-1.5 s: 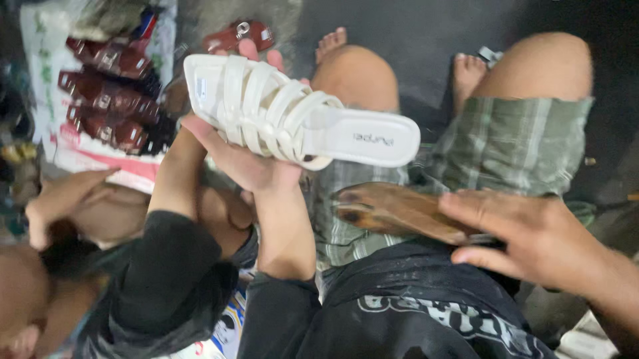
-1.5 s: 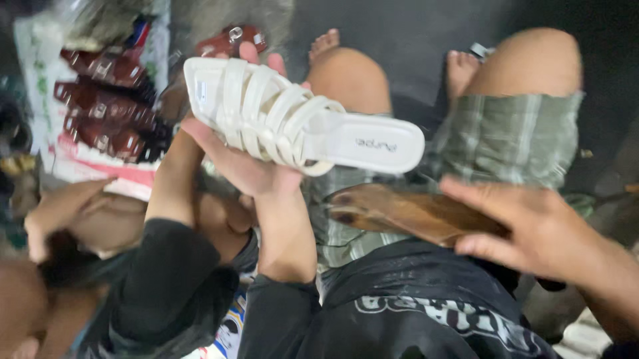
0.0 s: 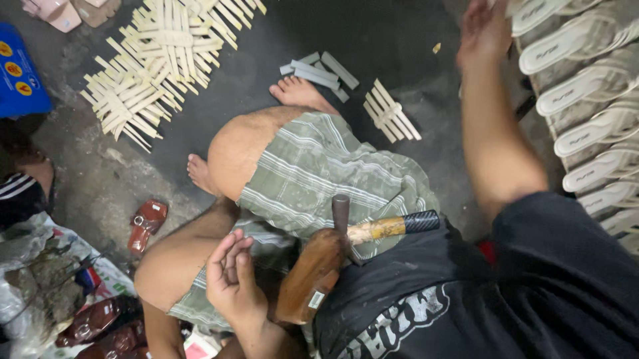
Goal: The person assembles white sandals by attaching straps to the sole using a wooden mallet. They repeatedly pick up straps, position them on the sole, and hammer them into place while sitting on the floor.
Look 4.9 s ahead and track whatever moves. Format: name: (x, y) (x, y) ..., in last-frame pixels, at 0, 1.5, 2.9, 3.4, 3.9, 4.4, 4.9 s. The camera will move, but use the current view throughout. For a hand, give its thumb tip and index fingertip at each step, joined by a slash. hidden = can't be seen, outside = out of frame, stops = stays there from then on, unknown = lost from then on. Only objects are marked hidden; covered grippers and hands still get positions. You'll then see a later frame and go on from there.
brown wooden shoe last: (312, 276) (297, 278) (295, 309) (263, 283) (257, 278) (263, 282) (304, 323)
white-edged sandal insole: hidden (203, 245) (221, 269) (205, 234) (207, 226) (202, 227) (220, 290)
white four-strap sandal upper: hidden hidden hidden hidden (291, 41) (247, 47) (294, 332)
left hand: (243, 252)/(231, 238) (228, 313)/(273, 263) (247, 308)/(230, 265) (221, 266)/(203, 253) (220, 259)/(199, 250) (221, 268)/(196, 243) (253, 337)/(224, 289)
right hand: outside (311, 347)/(279, 331) (237, 261)/(228, 256) unknown

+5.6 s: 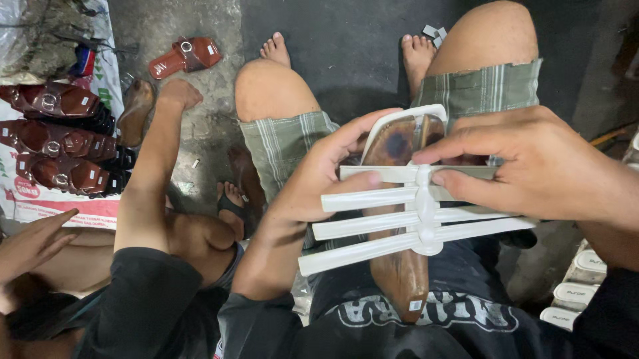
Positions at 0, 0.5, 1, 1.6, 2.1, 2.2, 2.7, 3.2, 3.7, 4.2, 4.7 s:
brown wooden shoe last: (399, 214) (398, 208) (396, 204) (410, 200) (406, 203) (408, 209) (444, 213) (412, 220) (402, 205) (388, 186) (380, 185)
white-edged sandal insole: (401, 115) (399, 115) (397, 113) (398, 123) (406, 120) (416, 123) (433, 158) (400, 151) (406, 110) (379, 102) (369, 98)
white four-strap sandal upper: (424, 209) (418, 209) (413, 209) (406, 219) (421, 210) (430, 214) (458, 227) (429, 227) (417, 198) (402, 192) (389, 186)
left hand: (390, 180)/(398, 113) (394, 180)/(396, 112) (382, 179)/(388, 114) (375, 191)/(374, 131) (394, 180)/(402, 123) (403, 186)/(409, 118) (372, 180)/(365, 181) (359, 168)/(359, 157) (367, 165)/(369, 153) (382, 262)/(357, 169) (373, 219)/(361, 171)
right hand: (441, 185)/(422, 159) (458, 175)/(450, 161) (447, 163)/(444, 159) (446, 158)/(434, 153) (449, 165)/(438, 149) (452, 173)/(442, 155) (494, 187)/(489, 147) (459, 188)/(453, 159) (437, 155)/(423, 127) (496, 175)/(466, 189) (481, 228)/(473, 221)

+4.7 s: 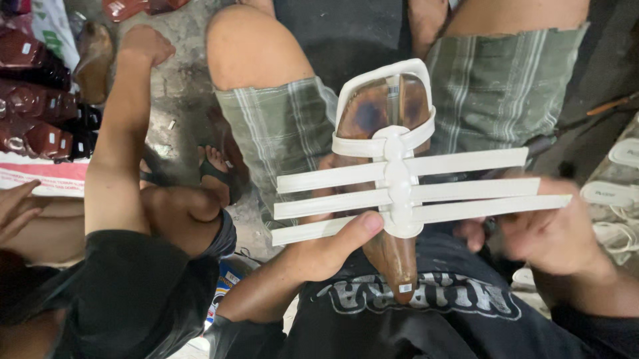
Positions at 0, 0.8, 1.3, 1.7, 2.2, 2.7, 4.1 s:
brown wooden shoe last: (387, 179) (399, 181) (405, 185) (430, 178) (574, 238) (581, 273) (324, 235)
white-edged sandal insole: (381, 73) (399, 77) (411, 78) (421, 74) (541, 189) (582, 241) (318, 195)
white four-strap sandal upper: (397, 182) (413, 184) (423, 186) (451, 177) (587, 234) (622, 286) (309, 244)
left hand: (378, 220)/(364, 160) (392, 224)/(371, 153) (386, 222)/(364, 160) (375, 210)/(370, 185) (387, 235)/(387, 236) (411, 263)/(450, 213) (313, 277)/(348, 195)
right hand: (492, 229)/(482, 220) (465, 218)/(459, 198) (445, 215)/(431, 171) (481, 217)/(470, 186) (555, 191)/(567, 169) (551, 183)/(563, 163) (401, 248)/(403, 246)

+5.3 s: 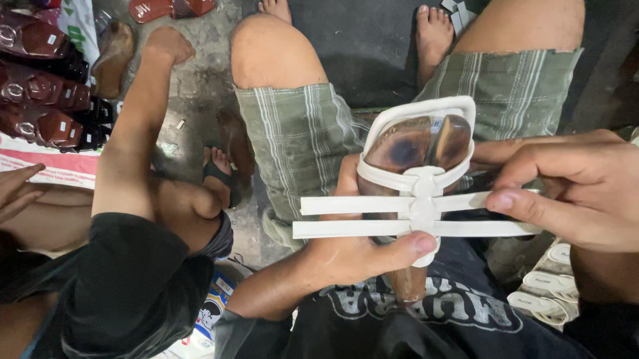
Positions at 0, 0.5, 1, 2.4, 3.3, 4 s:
brown wooden shoe last: (411, 199) (406, 204) (404, 203) (467, 231) (463, 216) (487, 290)
white-edged sandal insole: (417, 108) (404, 112) (406, 142) (463, 173) (462, 151) (499, 235)
white four-strap sandal upper: (423, 211) (401, 215) (402, 230) (500, 226) (494, 215) (511, 277)
left hand: (427, 245)/(386, 161) (410, 243)/(382, 155) (412, 257)/(400, 157) (414, 196)/(406, 198) (386, 230)/(375, 209) (443, 253)/(467, 224)
right hand: (507, 202)/(506, 199) (468, 185)/(458, 175) (471, 190)/(465, 167) (569, 154)/(526, 137) (538, 126)/(518, 130) (631, 198)/(577, 170)

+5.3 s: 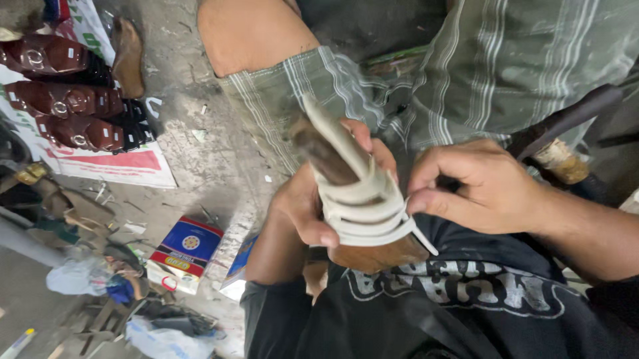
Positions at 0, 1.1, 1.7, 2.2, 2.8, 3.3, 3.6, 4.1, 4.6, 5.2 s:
brown wooden shoe last: (354, 204) (359, 27) (410, 20) (404, 19) (408, 22) (411, 25) hidden hidden hidden hidden
white-edged sandal insole: (354, 160) (405, 49) (416, 65) (398, 67) (402, 71) (408, 71) (404, 57) (401, 46) (396, 44) (403, 70)
white four-strap sandal upper: (361, 211) (418, 33) (436, 45) (428, 47) (429, 51) (434, 40) (436, 27) (429, 19) (423, 18) (432, 43)
wooden-handled cobbler's hammer: (557, 160) (534, 159) (556, 112) (612, 239) (568, 212) (495, 126) (638, 55) (637, 56) outside (575, 165)
left hand: (330, 246)/(369, 145) (289, 86)/(251, 41) (313, 50)/(287, 24) (296, 39)/(276, 18) (314, 46)/(283, 18) (316, 58)/(296, 36) (309, 50)/(287, 27) (290, 39)/(263, 8) (284, 34)/(262, 2) (301, 47)/(284, 29)
right hand: (414, 210)/(419, 196) (526, 177)/(555, 135) (560, 151)/(571, 105) (505, 167)/(508, 144) (483, 149)/(494, 138) (506, 150)/(514, 108) (571, 124)/(580, 73) outside (590, 186)/(582, 162) (557, 191)/(571, 135)

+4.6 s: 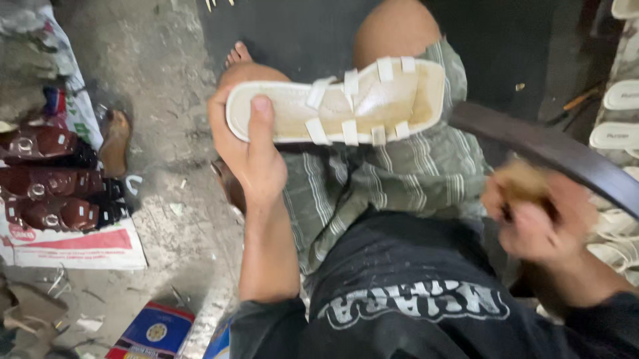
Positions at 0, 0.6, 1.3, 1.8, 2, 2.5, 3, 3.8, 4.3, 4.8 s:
brown wooden shoe last: hidden hidden (302, 107) (295, 107) (296, 106) (305, 105) (293, 107) (276, 145) (259, 123) (263, 122)
white-edged sandal insole: (337, 108) (341, 121) (337, 128) (335, 127) (335, 128) (342, 130) (324, 136) (312, 170) (296, 148) (295, 144)
white four-strap sandal upper: (351, 92) (356, 104) (343, 107) (337, 107) (338, 107) (347, 109) (321, 109) (303, 150) (291, 133) (307, 123)
wooden-handled cobbler's hammer: (524, 179) (471, 179) (437, 193) (432, 188) stops
small grey strip: hidden hidden hidden hidden hidden hidden hidden (431, 66) (404, 90) (424, 129)
left hand: (262, 103)/(248, 87) (273, 109)/(262, 100) (253, 146)/(249, 123) (267, 134)/(250, 124) (273, 128)/(252, 129) (266, 129)/(252, 129) (249, 142)/(237, 124) (207, 145)/(196, 125) (217, 142)/(207, 121) (220, 159)/(205, 136)
right hand: (501, 202)/(490, 184) (470, 201)/(467, 160) (463, 204)/(453, 186) (458, 185)/(454, 158) (469, 172)/(469, 146) (510, 150)/(509, 139) (471, 131)/(473, 130) (421, 73)/(428, 72) (410, 101)/(409, 99) (420, 139)/(414, 136)

